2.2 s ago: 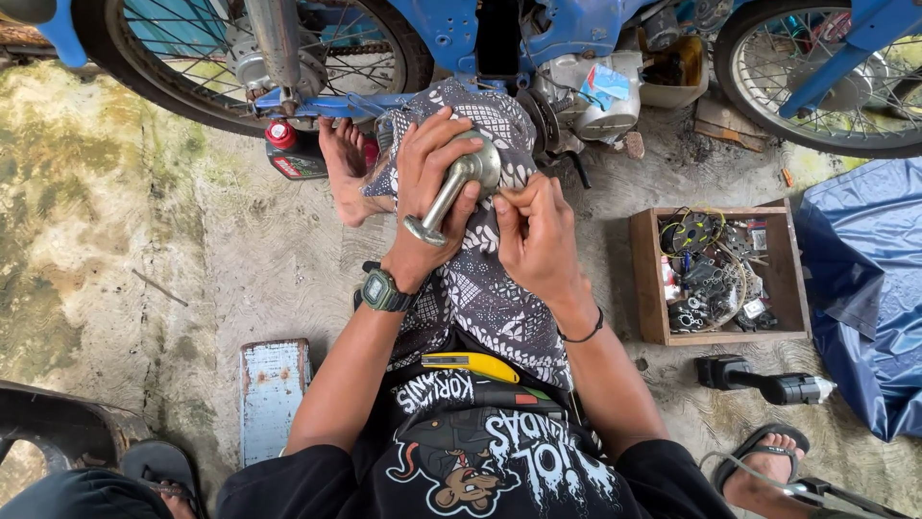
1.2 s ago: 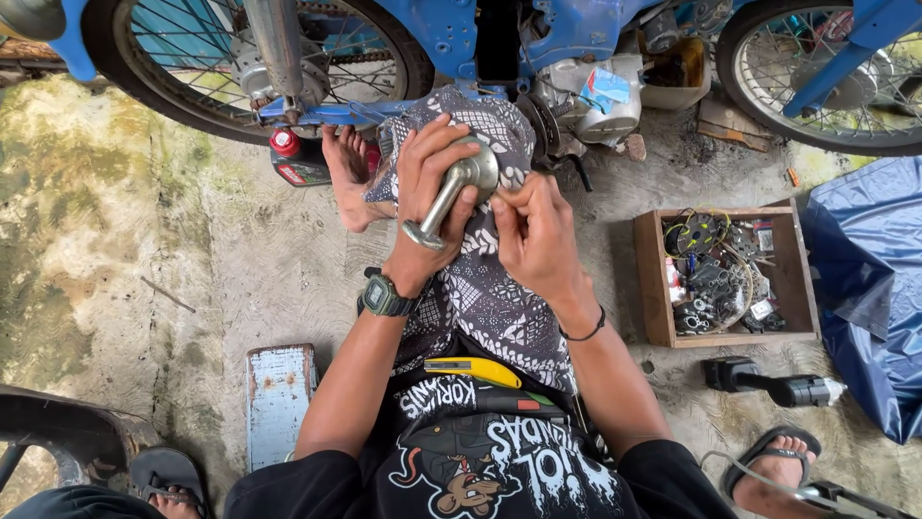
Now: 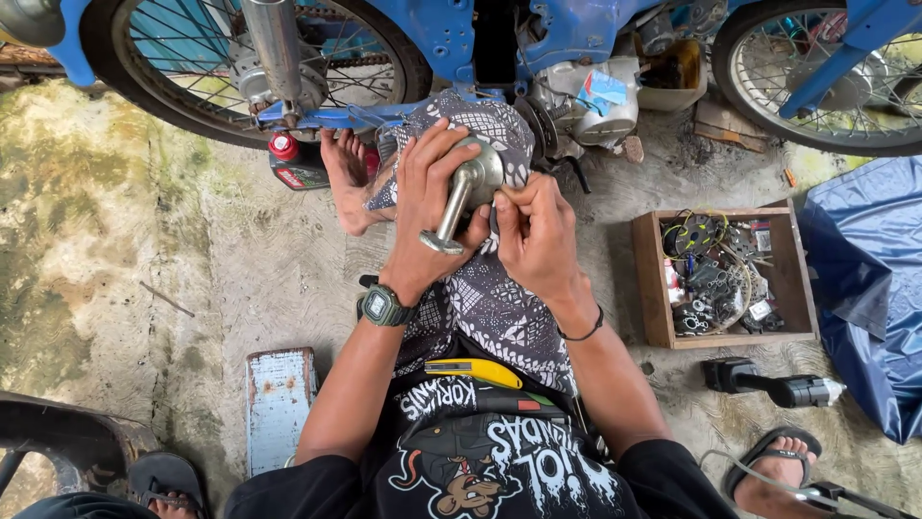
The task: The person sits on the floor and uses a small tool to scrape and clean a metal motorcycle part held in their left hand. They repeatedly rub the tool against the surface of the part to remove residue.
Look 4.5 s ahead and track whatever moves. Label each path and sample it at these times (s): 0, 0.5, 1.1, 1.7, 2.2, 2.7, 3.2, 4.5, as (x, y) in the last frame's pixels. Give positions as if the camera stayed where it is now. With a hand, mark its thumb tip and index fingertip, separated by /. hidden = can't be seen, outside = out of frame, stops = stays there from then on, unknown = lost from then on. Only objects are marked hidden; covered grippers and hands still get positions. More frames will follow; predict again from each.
metal part with round housing and flanged tube: (465, 183) (465, 187) (461, 189) (447, 196) (438, 193) (442, 196) (448, 206) (421, 208)
small scraping tool: (500, 189) (503, 181) (495, 201) (487, 199) (506, 64) (506, 66) hidden (468, 196)
left hand: (492, 204)/(477, 145) (490, 206)/(478, 151) (483, 212)/(474, 155) (466, 203)/(459, 160) (460, 204)/(446, 155) (460, 209)/(452, 158) (482, 226)/(458, 158) (438, 194)/(447, 185)
right hand: (502, 198)/(507, 205) (507, 189)/(513, 199) (497, 206)/(506, 217) (491, 206)/(498, 212) (516, 67)/(518, 70) (515, 67)/(514, 66) (550, 176)/(540, 179) (476, 194)/(472, 196)

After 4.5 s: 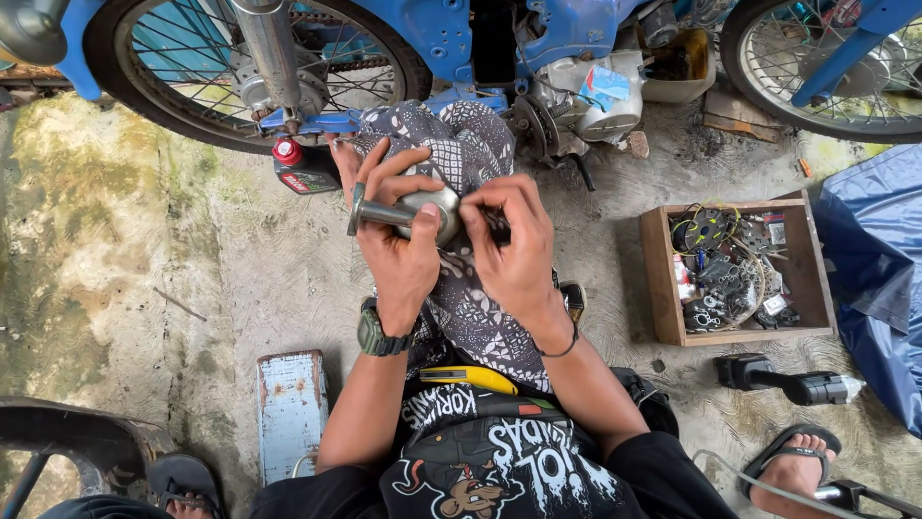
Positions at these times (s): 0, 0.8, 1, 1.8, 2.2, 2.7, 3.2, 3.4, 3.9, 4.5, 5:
metal part with round housing and flanged tube: (413, 216) (406, 204) (410, 205) (383, 220) (389, 217) (387, 215) (391, 210) (397, 209) (394, 204) (405, 201) (408, 199)
small scraping tool: (461, 203) (458, 214) (458, 202) (426, 210) (431, 203) (438, 214) (440, 225) (436, 199) (438, 210) (453, 214) (451, 203)
left hand: (430, 202)/(440, 193) (405, 186)/(431, 174) (413, 187)/(435, 177) (387, 206)/(410, 194) (396, 203)/(417, 189) (392, 202)/(418, 184) (398, 198)/(419, 181) (404, 197)/(424, 183) (403, 194)/(424, 177) (412, 191)/(435, 176) (417, 191)/(440, 175)
right hand: (468, 201)/(466, 203) (465, 211)/(459, 215) (465, 199)/(459, 203) (435, 204)/(429, 205) (439, 198)/(433, 200) (449, 208)/(439, 207) (449, 222)/(443, 221) (442, 200)/(439, 196) (446, 206)/(444, 205) (460, 212)/(454, 214) (459, 200)/(455, 204)

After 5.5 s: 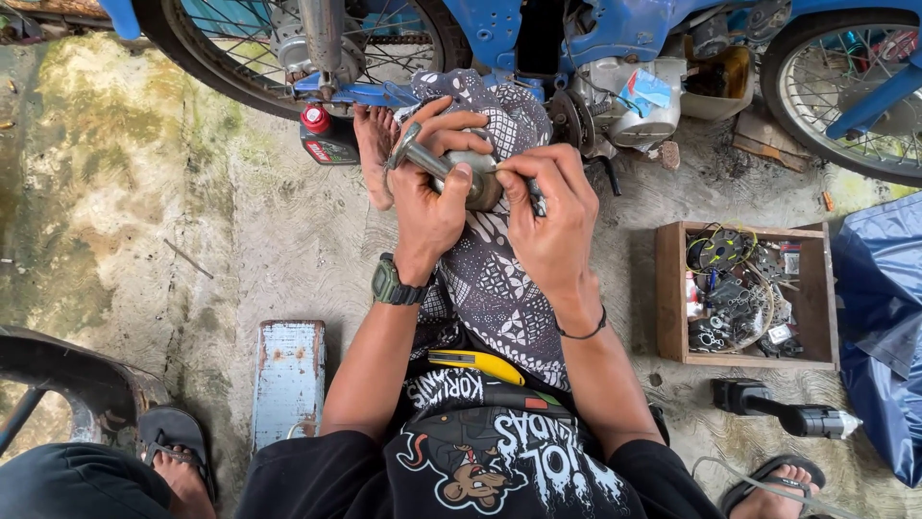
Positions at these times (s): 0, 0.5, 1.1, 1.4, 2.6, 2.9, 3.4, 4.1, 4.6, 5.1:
metal part with round housing and flanged tube: (452, 173) (453, 173) (456, 171) (453, 170) (467, 155) (470, 154) (470, 153) (476, 159) stops
small scraping tool: (496, 169) (500, 170) (504, 184) (501, 193) (502, 170) (504, 165) (506, 165) (507, 173) (503, 154) (499, 153)
left hand: (464, 165)/(488, 151) (465, 158)/(486, 154) (465, 159)/(486, 151) (460, 157)/(469, 139) (473, 152)/(476, 153) (478, 151)/(481, 152) (482, 148)/(484, 152) (467, 113)/(494, 127) (463, 108)/(494, 137) (467, 105)/(494, 143)
right hand: (504, 167)/(498, 168) (507, 169)/(507, 168) (512, 181)/(510, 183) (513, 188)/(511, 190) (509, 171)/(510, 169) (512, 167)/(513, 164) (513, 165)/(516, 164) (514, 170)/(513, 168) (514, 148)/(507, 151) (510, 147)/(503, 150)

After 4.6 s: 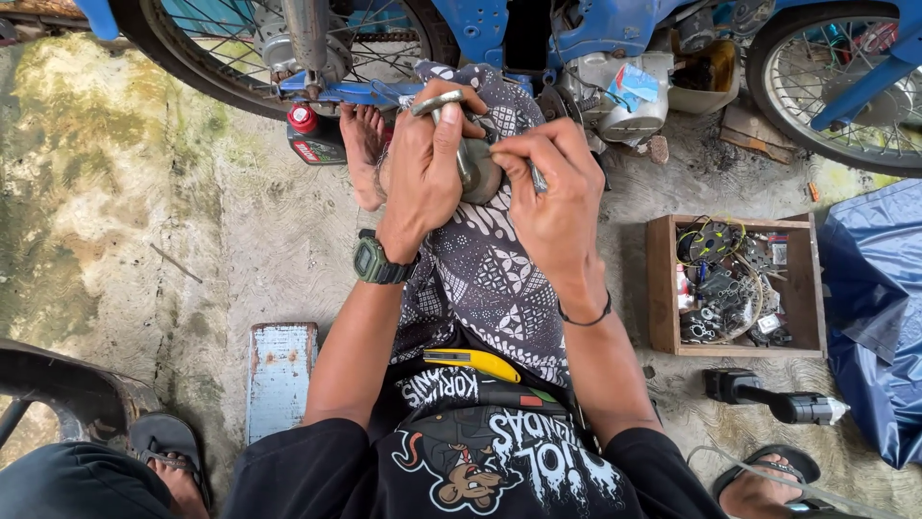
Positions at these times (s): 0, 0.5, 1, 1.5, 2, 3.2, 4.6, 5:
small scraping tool: (491, 151) (488, 150) (489, 162) (491, 171) stops
left hand: (450, 105)/(482, 135) (454, 102)/(482, 140) (450, 105)/(481, 141) (447, 105)/(481, 137) (451, 107)/(483, 144) (445, 106)/(477, 120) (441, 98)/(473, 110) (438, 102)/(474, 109)
right hand: (502, 145)/(496, 148) (499, 144)/(492, 147) (498, 158)/(495, 157) (502, 168)/(497, 166) (506, 165)/(499, 163) (508, 175)/(501, 174) (506, 166)/(503, 167) (500, 173)/(502, 173)

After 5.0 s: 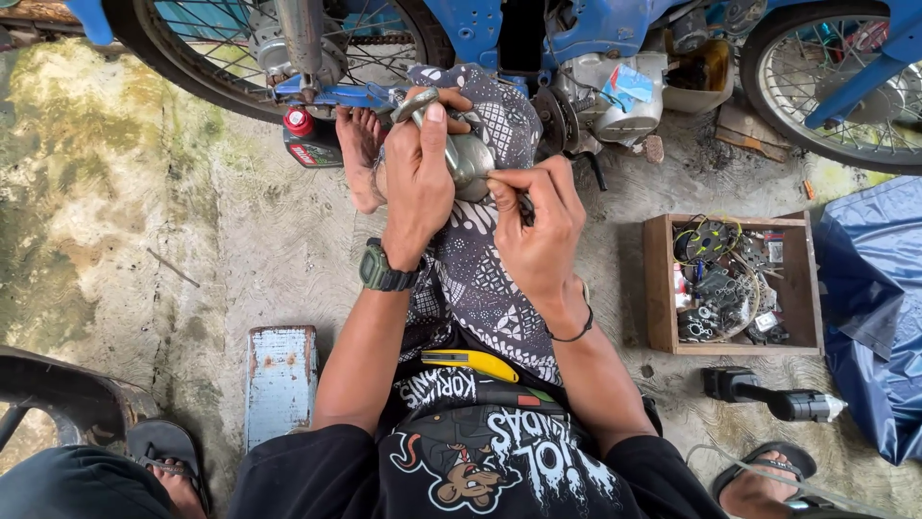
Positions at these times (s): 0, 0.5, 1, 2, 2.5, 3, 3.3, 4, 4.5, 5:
metal part with round housing and flanged tube: (457, 153) (445, 173) (443, 170) (442, 159) stops
small scraping tool: (487, 177) (486, 159) (488, 148) (490, 169) (489, 157) (487, 142) (493, 155) (490, 152) (489, 153) (507, 141)
left hand: (432, 107)/(469, 113) (432, 157)/(466, 141) (449, 164)/(453, 134) (451, 142)/(459, 138) (444, 139)/(462, 141) (441, 137)/(459, 137) (444, 138)/(460, 140) (442, 142)/(455, 136) (448, 143)/(466, 136) (448, 148)/(464, 139)
right hand: (495, 176)/(497, 176) (496, 153)/(491, 159) (501, 142)/(491, 144) (502, 166)/(492, 171) (505, 154)/(492, 160) (499, 137)/(490, 144) (505, 151)/(494, 158) (499, 145)/(493, 153) (495, 148)/(490, 153) (512, 140)/(503, 141)

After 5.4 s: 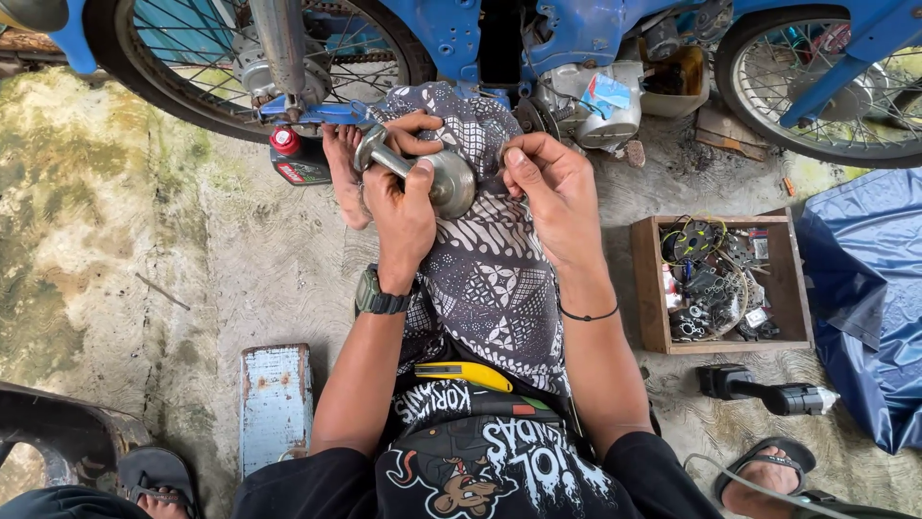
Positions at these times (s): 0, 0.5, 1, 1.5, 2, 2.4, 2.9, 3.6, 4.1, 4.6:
small scraping tool: (503, 151) (510, 155) (499, 171) (475, 163) (471, 165) (461, 170) (462, 161) (469, 165) (468, 159) (469, 156)
left hand: (426, 161)/(442, 153) (432, 158)/(447, 152) (444, 163)/(461, 156) (438, 155)/(461, 152) (453, 159)/(459, 153) (441, 164)/(457, 151) (446, 168)/(454, 158) (448, 167)/(458, 158) (450, 165)/(457, 158) (449, 166)/(465, 147)
right hand: (511, 149)/(500, 155) (519, 153)/(507, 154) (501, 183)/(499, 164) (487, 157)/(470, 160) (477, 156)/(472, 158) (464, 163)/(460, 167) (470, 159)/(477, 160) (472, 166)/(478, 164) (474, 158)/(480, 156) (481, 150)/(475, 153)

